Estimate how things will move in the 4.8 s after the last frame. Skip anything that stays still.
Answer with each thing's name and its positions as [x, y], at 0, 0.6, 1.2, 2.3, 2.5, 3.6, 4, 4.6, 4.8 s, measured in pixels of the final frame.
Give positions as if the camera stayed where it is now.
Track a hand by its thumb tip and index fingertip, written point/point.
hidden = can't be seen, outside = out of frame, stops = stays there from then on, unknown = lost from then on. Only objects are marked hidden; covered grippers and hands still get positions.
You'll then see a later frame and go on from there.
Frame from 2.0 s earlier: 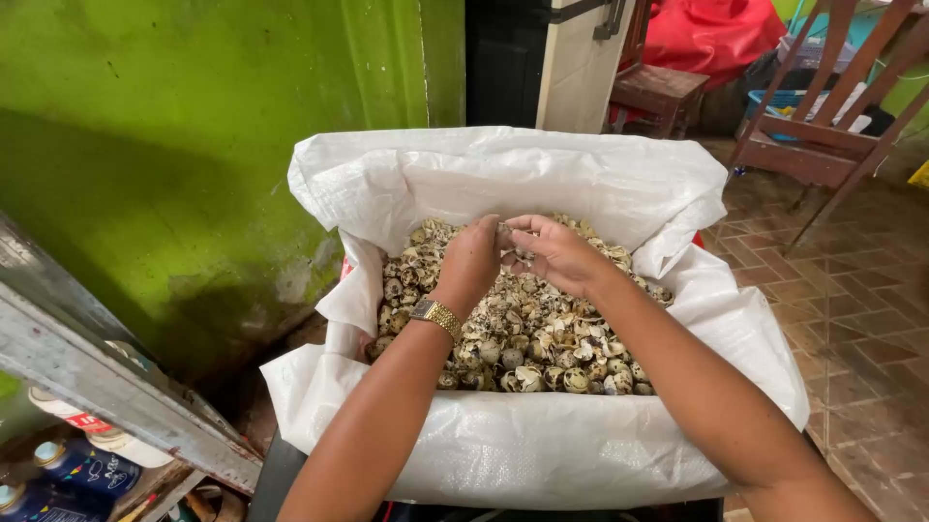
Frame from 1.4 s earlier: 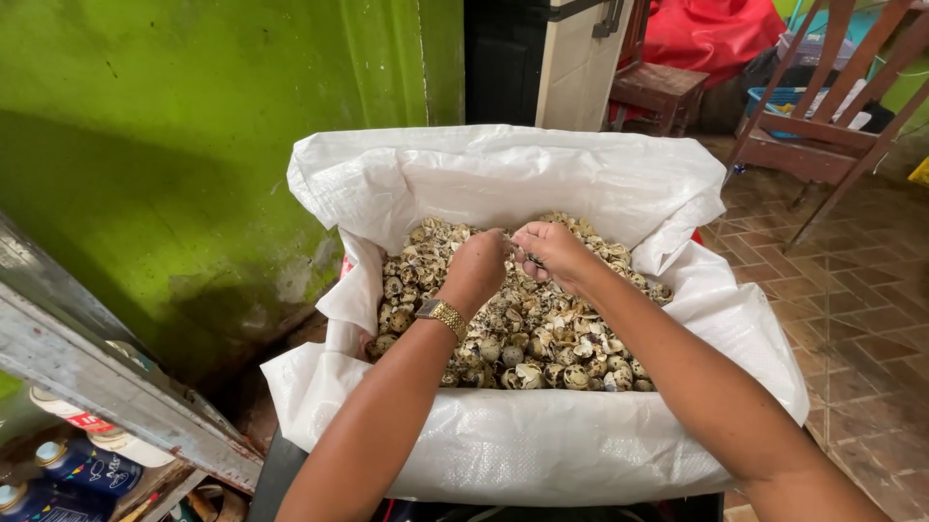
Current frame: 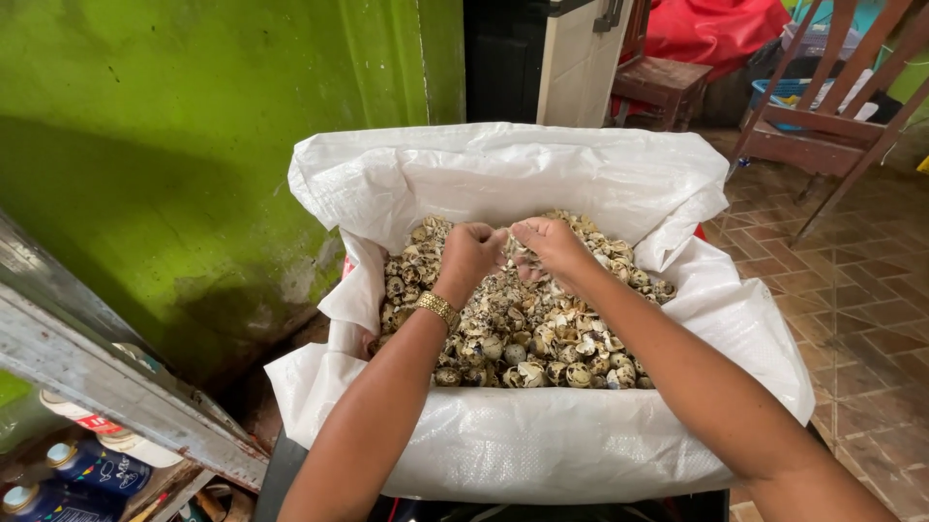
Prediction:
left hand: [505, 237]/[504, 247] [526, 256]/[516, 238] [534, 244]/[523, 229] [532, 256]/[520, 226] [524, 246]/[515, 223] [506, 235]/[503, 241] [514, 249]/[507, 239] [500, 226]/[507, 250] [504, 221]/[517, 251]
right hand: [512, 224]/[511, 232] [538, 207]/[507, 223] [528, 215]/[523, 228] [519, 224]/[518, 234] [519, 225]/[512, 240] [512, 234]/[499, 247] [510, 238]/[497, 255] [500, 248]/[505, 240] [507, 245]/[519, 247]

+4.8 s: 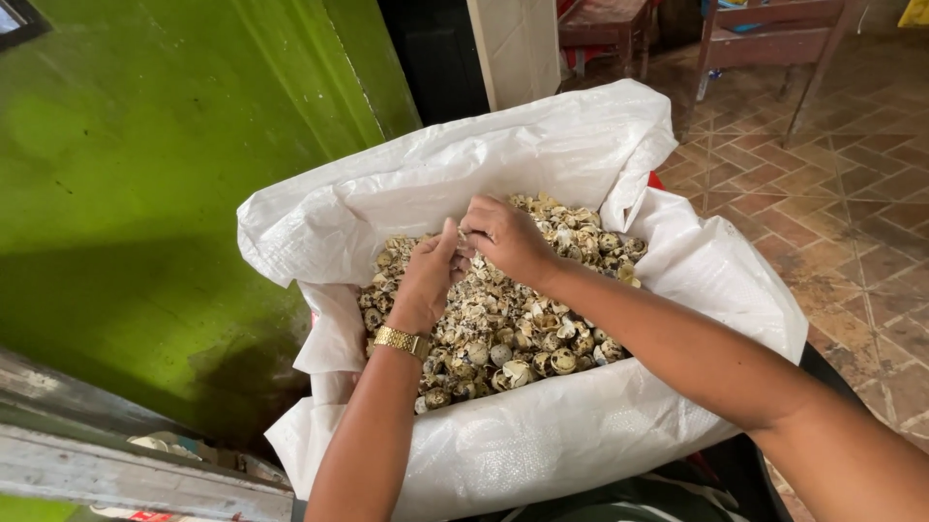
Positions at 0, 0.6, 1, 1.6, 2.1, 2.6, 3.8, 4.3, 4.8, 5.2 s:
left hand: [452, 218]/[475, 243] [455, 222]/[475, 238] [490, 240]/[472, 219] [456, 227]/[457, 253] [446, 222]/[471, 254] [452, 230]/[470, 250] [481, 275]/[471, 258] [472, 267]/[468, 258] [532, 285]/[530, 268] [443, 275]/[446, 267]
right hand: [463, 240]/[475, 239] [458, 230]/[470, 227] [478, 219]/[475, 236] [460, 219]/[461, 224] [461, 219]/[462, 226] [457, 230]/[462, 235] [485, 249]/[483, 243] [487, 248]/[474, 240] [524, 251]/[529, 244] [503, 320]/[480, 303]

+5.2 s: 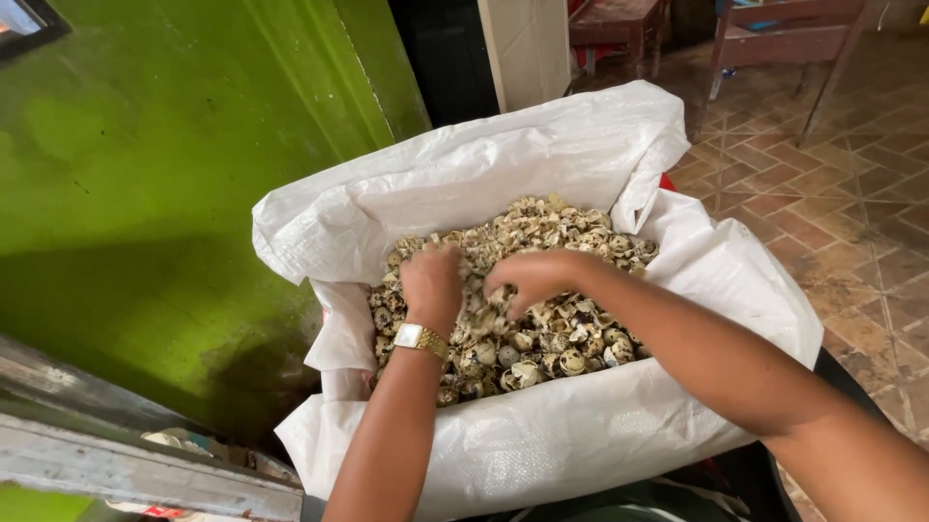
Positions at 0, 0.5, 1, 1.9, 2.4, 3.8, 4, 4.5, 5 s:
handful of speckled quail eggshells: hidden [506, 214] [480, 231] [458, 232] [470, 229] [477, 227] [476, 232] [470, 239] [479, 235]
left hand: [451, 276]/[453, 268] [522, 257]/[496, 229] [477, 239]/[471, 245] [463, 238]/[477, 254] [476, 231]/[472, 249] [497, 237]/[475, 248] [498, 240]/[472, 250] [461, 235]/[471, 258] [470, 233]/[485, 260]
right hand: [511, 321]/[487, 305] [497, 227]/[488, 217] [473, 249]/[467, 237] [468, 253]/[464, 227] [475, 230]/[489, 242] [475, 224]/[484, 231] [475, 228]/[484, 249] [473, 242]/[468, 229] [472, 232]/[477, 231]

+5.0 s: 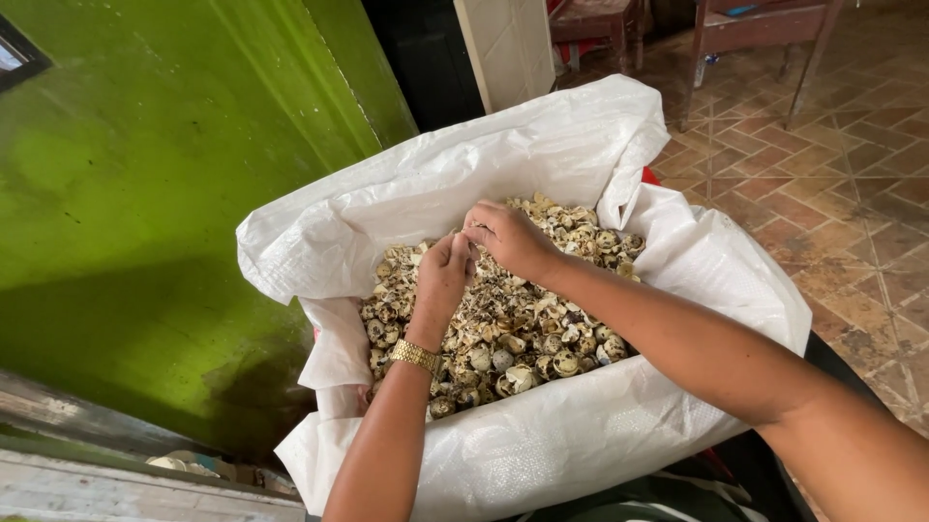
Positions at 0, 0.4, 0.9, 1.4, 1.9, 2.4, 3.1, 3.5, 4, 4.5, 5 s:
left hand: [459, 236]/[476, 262] [451, 230]/[470, 258] [452, 239]/[467, 261] [470, 248]/[470, 262] [484, 255]/[464, 230] [461, 262]/[453, 271] [448, 259]/[448, 258] [468, 267]/[464, 266] [457, 255]/[460, 240] [452, 277]/[447, 265] [499, 250]/[485, 238]
right hand: [461, 235]/[466, 234] [453, 234]/[459, 230] [467, 220]/[460, 228] [465, 235]/[468, 235] [473, 235]/[469, 246] [478, 230]/[478, 231] [504, 255]/[476, 257] [476, 243]/[472, 232] [529, 217]/[535, 207] [492, 269]/[485, 253] [484, 226]/[469, 222]

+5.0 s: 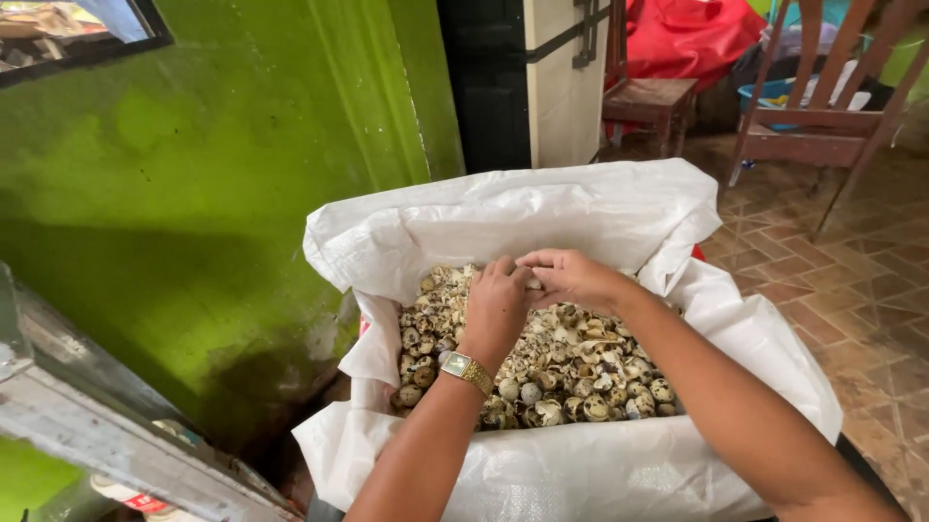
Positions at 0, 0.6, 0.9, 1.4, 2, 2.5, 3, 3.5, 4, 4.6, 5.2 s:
left hand: [537, 299]/[527, 284] [519, 295]/[519, 297] [529, 299]/[530, 284] [517, 278]/[514, 280] [531, 287]/[519, 286] [510, 270]/[523, 300] [532, 294]/[519, 271] [501, 268]/[491, 283] [483, 291]/[489, 280] [487, 279]/[494, 283] [491, 285]/[493, 273]
right hand: [532, 273]/[516, 266] [525, 287]/[527, 298] [530, 279]/[533, 289] [525, 270]/[519, 268] [526, 270]/[530, 284] [513, 280]/[512, 271] [529, 271]/[518, 283] [537, 274]/[538, 280] [527, 328]/[516, 318] [539, 340]/[520, 339] [542, 347]/[536, 349]

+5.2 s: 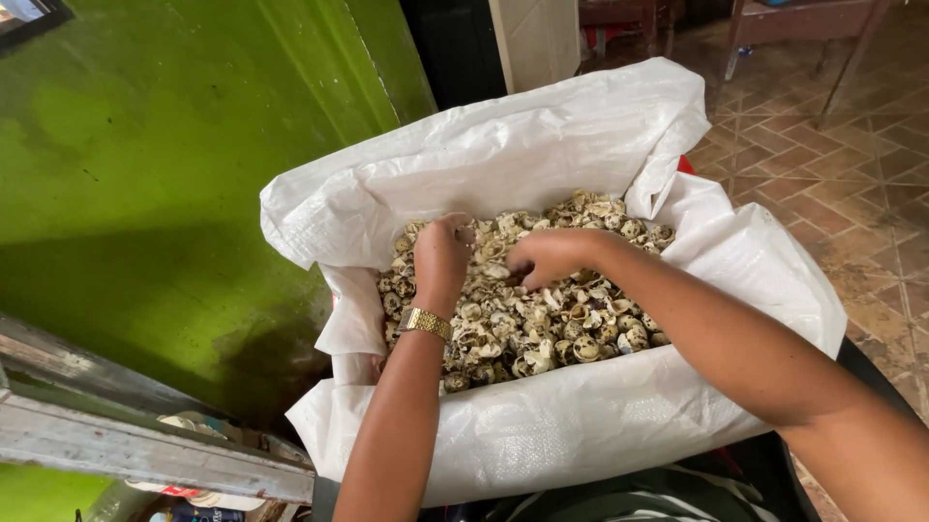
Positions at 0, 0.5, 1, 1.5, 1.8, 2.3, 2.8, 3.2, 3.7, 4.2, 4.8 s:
handful of speckled quail eggshells: hidden [514, 287] [508, 235] [494, 232] [479, 228] [486, 221] [480, 230] [488, 226] [491, 227] [481, 220] [482, 225]
left hand: [467, 231]/[468, 218] [466, 218]/[470, 241] [478, 229]/[483, 233] [512, 243]/[492, 232] [483, 222]/[478, 235] [488, 226]/[485, 239] [471, 219]/[482, 249] [488, 221]/[487, 241] [495, 219]/[493, 246] [475, 212]/[478, 231] [481, 227]/[488, 254]
right hand: [530, 287]/[525, 289] [525, 300]/[506, 289] [508, 230]/[504, 238] [501, 220]/[499, 231] [479, 219]/[477, 230] [483, 232]/[508, 243] [479, 236]/[487, 229] [488, 212]/[497, 233] [489, 216]/[493, 223] [478, 226]/[480, 211] [487, 226]/[485, 222]

